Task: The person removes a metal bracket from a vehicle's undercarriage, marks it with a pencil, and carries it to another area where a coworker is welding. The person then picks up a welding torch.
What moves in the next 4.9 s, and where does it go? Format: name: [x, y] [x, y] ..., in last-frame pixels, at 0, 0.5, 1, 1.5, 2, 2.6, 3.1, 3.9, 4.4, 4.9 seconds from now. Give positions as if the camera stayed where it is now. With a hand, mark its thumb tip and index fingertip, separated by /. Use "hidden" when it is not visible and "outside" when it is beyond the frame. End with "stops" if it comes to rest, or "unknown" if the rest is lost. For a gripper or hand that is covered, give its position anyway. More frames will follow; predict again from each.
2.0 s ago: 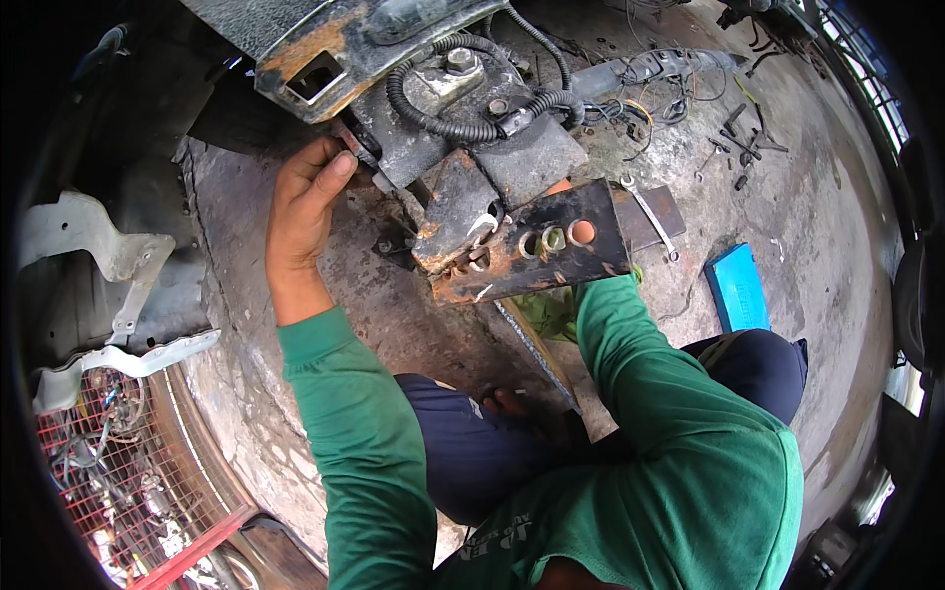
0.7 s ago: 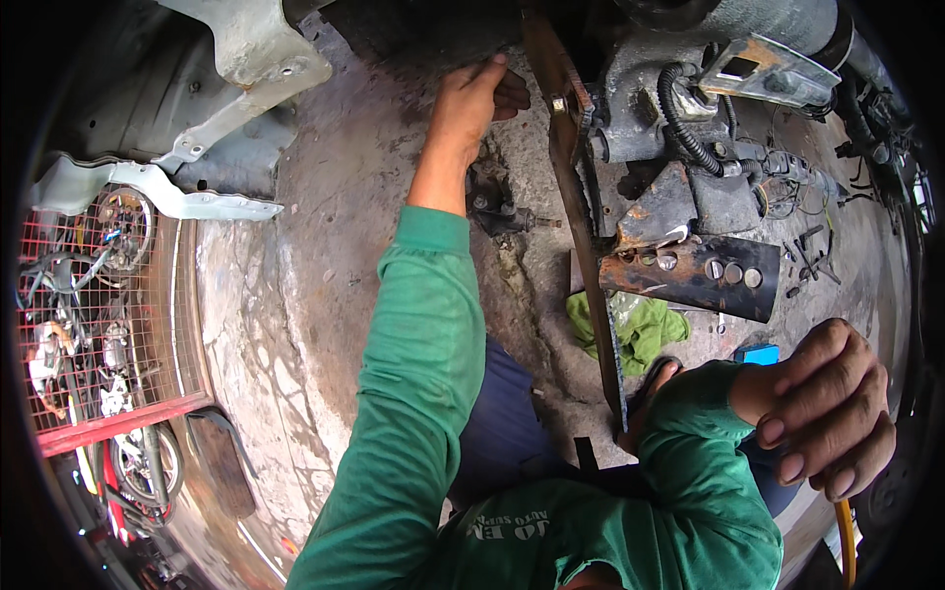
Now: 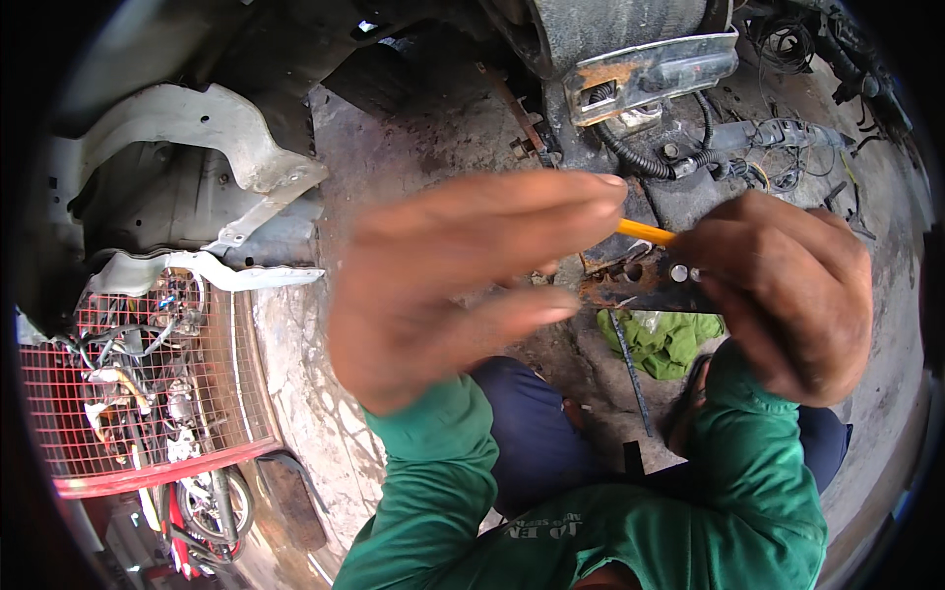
yellow pencil: [644, 232] [390, 28] hidden hidden hidden hidden hidden hidden hidden hidden
left hand: [574, 299]/[594, 234] [407, 29]/[407, 23] [448, 60]/[456, 31] [477, 13]/[466, 13] [507, 1]/outside [497, 24]/outside [479, 42]/[491, 19] [496, 39]/[522, 9] [494, 42]/[516, 7] [505, 20]/outside
right hand: [710, 301]/[702, 250] [847, 305]/[842, 150] [781, 298]/[822, 167] [793, 293]/[780, 152] [778, 292]/[770, 161] [759, 310]/[763, 187] [750, 314]/[748, 185] [744, 318]/[738, 185] [737, 314]/[734, 176] [730, 298]/[742, 185]

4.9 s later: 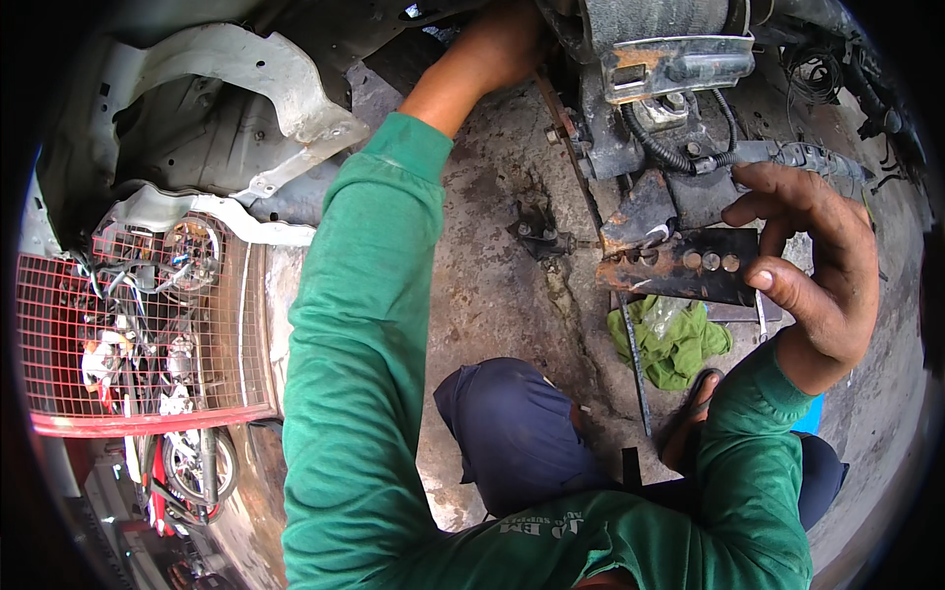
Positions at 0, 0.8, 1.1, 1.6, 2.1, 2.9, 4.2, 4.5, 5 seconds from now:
left hand: [557, 20]/outside [556, 31]/outside [549, 32]/[575, 0] [546, 27]/outside [557, 27]/outside [556, 31]/[580, 2] [544, 28]/[555, 7] [537, 41]/[548, 27] [477, 1]/outside
right hand: [741, 283]/[757, 180] [742, 288]/[756, 186] [743, 297]/[751, 180] [745, 296]/[753, 175] [744, 289]/[756, 180] [744, 293]/[754, 184] [740, 299]/[748, 189] [740, 299]/[751, 188] [780, 273]/[774, 182]

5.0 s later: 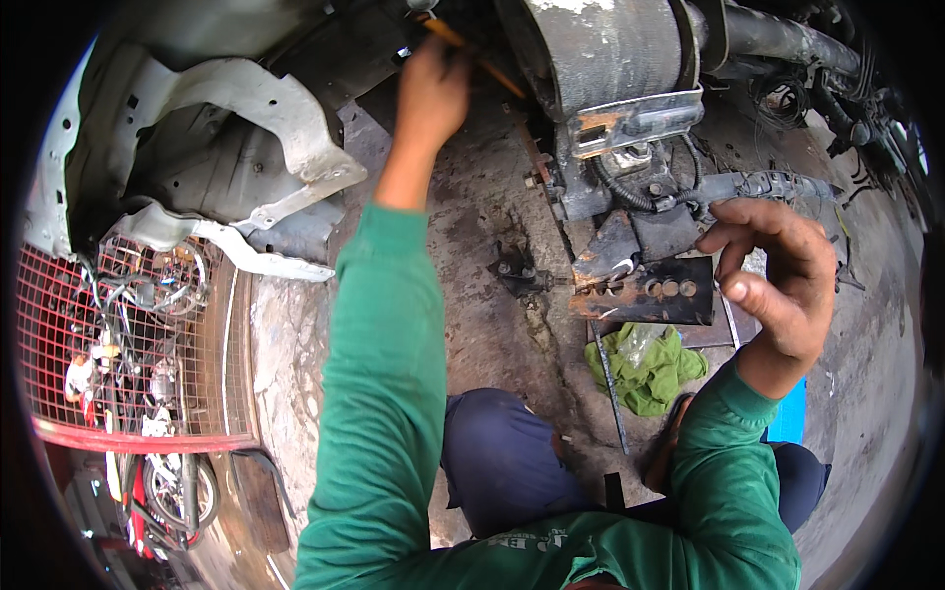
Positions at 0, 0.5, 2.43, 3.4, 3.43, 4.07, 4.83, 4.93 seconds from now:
yellow pencil: [475, 56] [678, 262] hidden hidden hidden hidden hidden hidden
large silver combination wrench: [731, 322] [731, 322] [731, 322] [690, 297] [687, 290] hidden hidden hidden
left hand: [465, 52]/[464, 47] [607, 275]/[586, 261] [513, 202]/[495, 169] [478, 117]/[481, 107] [477, 116]/[479, 106] [466, 114]/[476, 109] [455, 123]/[460, 120] [458, 129]/[463, 124]
right hand: [729, 291]/[723, 213] [712, 303]/[685, 215] unknown

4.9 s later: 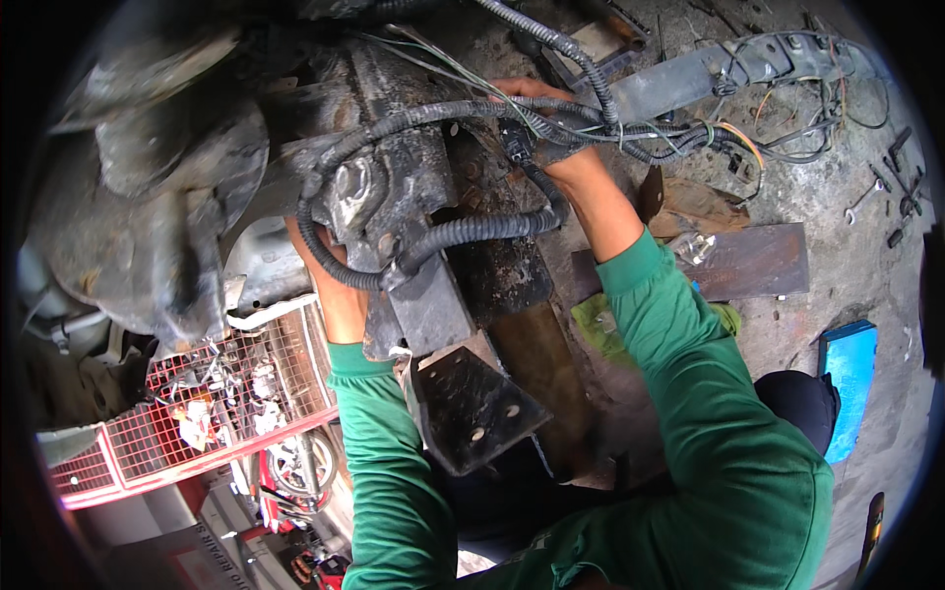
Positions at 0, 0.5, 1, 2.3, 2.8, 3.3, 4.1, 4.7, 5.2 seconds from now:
large silver combination wrench: hidden hidden [452, 55] [474, 57] [457, 47] [434, 34] hidden hidden hidden
left hand: [274, 204]/[303, 168] [279, 205]/[309, 169] [280, 205]/[304, 173] [290, 218]/[311, 187] [309, 159]/[329, 136] [323, 151]/[346, 128] [323, 181]/[334, 157] [319, 177]/[335, 151] [316, 173]/[336, 147]
right hand: [493, 104]/[486, 88] [486, 65]/[482, 63] [500, 96]/[507, 106] [516, 77]/[515, 66] [611, 147]/[596, 132] [460, 32]/[449, 26] [408, 27]/outside [420, 23]/[418, 22] [411, 22]/[414, 9]

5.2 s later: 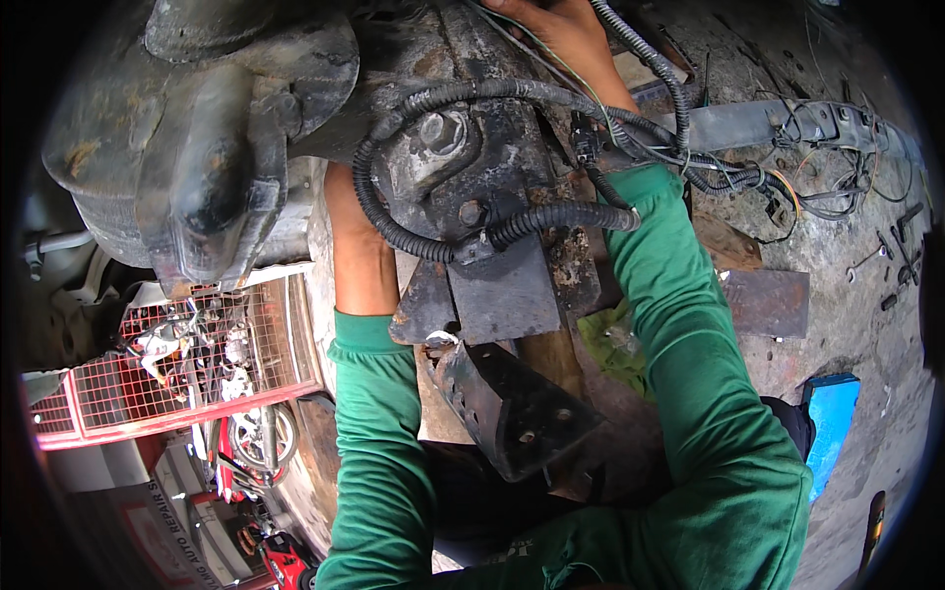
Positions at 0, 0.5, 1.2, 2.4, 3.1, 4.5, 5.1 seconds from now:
long rusty metal bracket plate: [549, 357] [549, 357] [549, 357] [562, 330] [472, 291] [496, 404] [404, 416]
left hand: [348, 130]/[374, 108] [348, 133]/[372, 110] [349, 141]/[370, 115] [390, 80]/[424, 65] [391, 59]/[425, 56] [395, 148]/[425, 139] [399, 140]/[437, 142]
right hand: outside [492, 10]/[482, 7] outside/[475, 2] [612, 198]/[621, 184] [593, 284]/[572, 298] [563, 246]/[541, 262] [572, 247]/[551, 291]

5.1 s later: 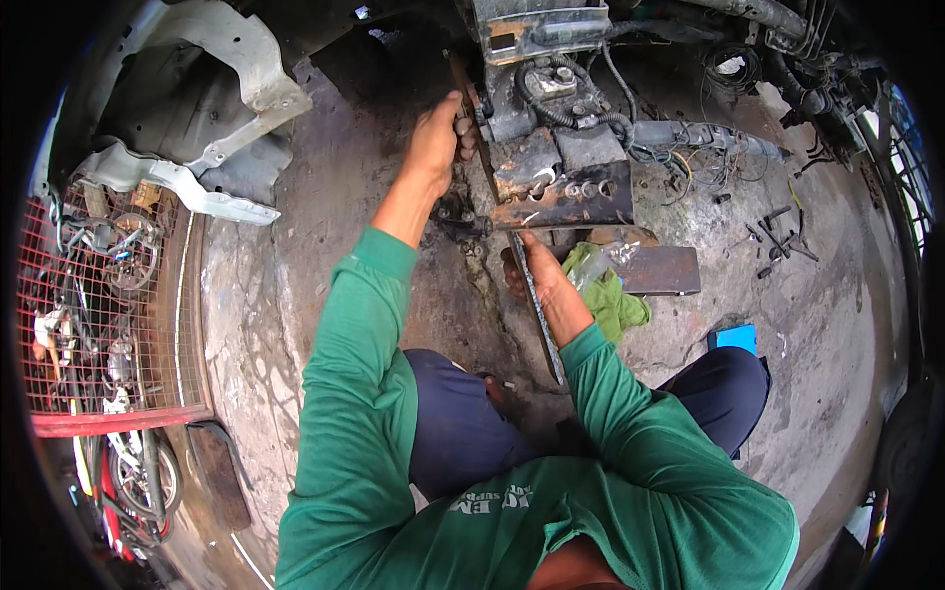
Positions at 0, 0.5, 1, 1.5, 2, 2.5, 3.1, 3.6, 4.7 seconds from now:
long rusty metal bracket plate: [509, 236] [504, 235] [507, 219] [513, 216] [507, 214] [512, 218] stops
left hand: [455, 95]/[474, 108] [457, 92]/[475, 111] [463, 99]/[467, 107] [476, 97]/[472, 103] [477, 98]/[479, 112] [474, 91]/[484, 122] [476, 97]/[475, 102] [471, 92]/[473, 99] [480, 222]/[470, 213]

